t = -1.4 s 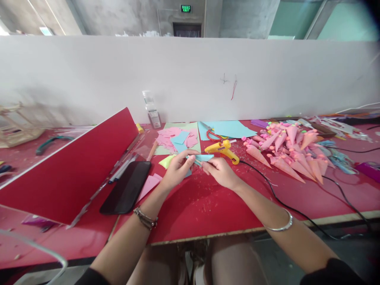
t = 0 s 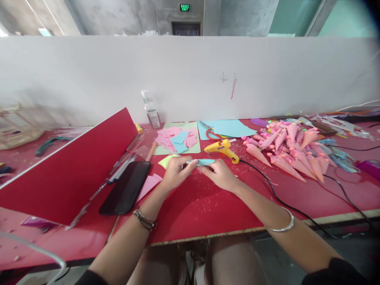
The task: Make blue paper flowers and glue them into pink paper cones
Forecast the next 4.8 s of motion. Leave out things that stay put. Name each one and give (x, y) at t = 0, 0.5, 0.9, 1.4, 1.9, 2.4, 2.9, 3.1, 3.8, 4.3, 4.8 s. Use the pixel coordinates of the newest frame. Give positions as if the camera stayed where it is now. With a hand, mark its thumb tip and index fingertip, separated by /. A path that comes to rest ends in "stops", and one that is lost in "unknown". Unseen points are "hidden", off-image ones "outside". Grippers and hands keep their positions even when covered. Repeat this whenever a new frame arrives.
blue paper triangle: (205, 162) (205, 162) (203, 162) (205, 161) (201, 165) (203, 161) (203, 164) (200, 165) (202, 164) (202, 163) (198, 165)
right hand: (198, 168)/(196, 171) (198, 168)/(196, 169) (199, 166)/(198, 166) (202, 167)/(205, 179) (199, 167)/(197, 172) (200, 165)/(205, 177) (198, 170)/(199, 175) (199, 169)/(192, 165) (201, 167)/(201, 177) (199, 167)/(200, 174) (198, 169)/(200, 168)

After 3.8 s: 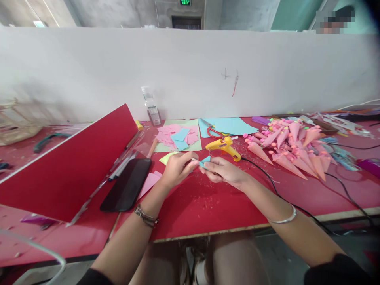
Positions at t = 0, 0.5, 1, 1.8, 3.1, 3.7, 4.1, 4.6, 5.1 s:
thin wooden stick: hidden hidden hidden (224, 181) (213, 163) (214, 168) (215, 169) stops
left hand: (197, 161)/(196, 165) (196, 153)/(188, 171) (196, 152)/(190, 170) (194, 152)/(193, 162) (198, 153)/(198, 155) (200, 155)/(200, 155) (198, 153)/(205, 155) (196, 153)/(197, 167) (193, 153)/(193, 168)
right hand: (204, 164)/(203, 174) (201, 164)/(202, 171) (200, 166)/(201, 165) (204, 159)/(203, 168) (205, 160)/(201, 150) (203, 161)/(204, 172) (203, 162)/(200, 166) (206, 160)/(202, 167) (204, 163)/(209, 172)

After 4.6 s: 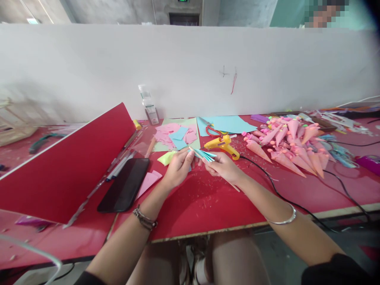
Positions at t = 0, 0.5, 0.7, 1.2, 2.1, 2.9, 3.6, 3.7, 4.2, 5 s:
left hand: (194, 152)/(195, 166) (191, 152)/(191, 167) (194, 153)/(191, 168) (194, 153)/(193, 167) (200, 161)/(198, 165) (200, 156)/(196, 166) (193, 151)/(192, 168) (193, 151)/(192, 169) (194, 151)/(191, 157) (193, 152)/(183, 164)
right hand: (204, 159)/(201, 166) (202, 162)/(207, 171) (202, 161)/(202, 169) (200, 164)/(202, 167) (203, 164)/(202, 174) (201, 166)/(206, 178) (201, 164)/(196, 166) (201, 165)/(197, 167) stops

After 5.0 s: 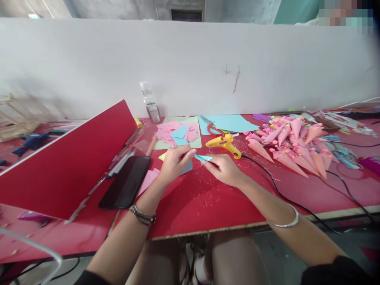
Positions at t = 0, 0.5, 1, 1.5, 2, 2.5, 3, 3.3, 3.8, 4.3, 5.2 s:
blue paper triangle: (204, 158) (198, 158) (203, 157) (200, 159) (200, 161) (197, 161) (197, 160) (196, 161) (197, 162) (197, 160) (190, 158)
thin wooden stick: hidden hidden hidden hidden hidden hidden (226, 170) (225, 171) (225, 171) (224, 171) (216, 163)
left hand: (195, 150)/(184, 162) (193, 149)/(187, 164) (196, 153)/(192, 161) (194, 149)/(186, 163) (197, 154)/(193, 166) (196, 152)/(187, 169) (196, 152)/(189, 168) (196, 153)/(189, 169) (196, 154)/(189, 169) (196, 152)/(188, 169) (178, 144)/(179, 148)
right hand: (204, 163)/(201, 166) (204, 162)/(199, 157) (202, 161)/(200, 169) (201, 164)/(198, 161) (200, 164)/(199, 174) (200, 165)/(202, 165) (202, 164)/(203, 164) (202, 165)/(203, 164) (201, 165)/(203, 166) (199, 163)/(202, 164) (206, 158)/(210, 166)

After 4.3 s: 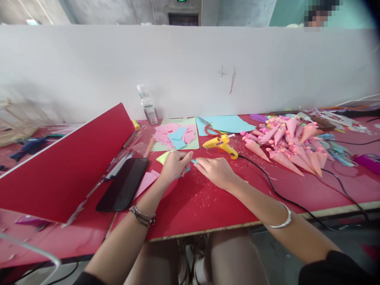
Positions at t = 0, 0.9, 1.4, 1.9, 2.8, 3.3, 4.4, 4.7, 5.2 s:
blue paper triangle: (187, 169) (187, 169) (189, 168) (190, 164) (193, 156) (195, 150) (198, 150) stops
thin wooden stick: (221, 172) (213, 163) (213, 162) (212, 162) (208, 163) stops
left hand: (193, 153)/(185, 170) (175, 146)/(176, 150) (192, 172)/(190, 169) unknown
right hand: (196, 164)/(199, 165) (202, 159)/(206, 166) (203, 158)/(207, 166) (202, 158)/(206, 166) (199, 159)/(203, 169) (199, 159)/(205, 169) (199, 158)/(197, 165) stops

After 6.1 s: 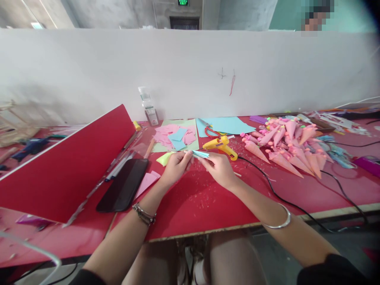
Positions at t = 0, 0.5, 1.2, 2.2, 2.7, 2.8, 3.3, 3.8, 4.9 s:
blue paper triangle: (201, 154) (203, 152) (201, 155) (199, 159) (198, 163) (199, 162) (200, 161) (200, 161) (195, 162)
thin wooden stick: (216, 164) (210, 164) (210, 167) hidden hidden hidden hidden hidden (217, 180)
right hand: (200, 159)/(195, 160) (202, 156)/(205, 168) (198, 162)/(201, 171) (198, 164)/(198, 171) (199, 165)/(194, 162) (198, 164)/(194, 165) (198, 164)/(197, 170) stops

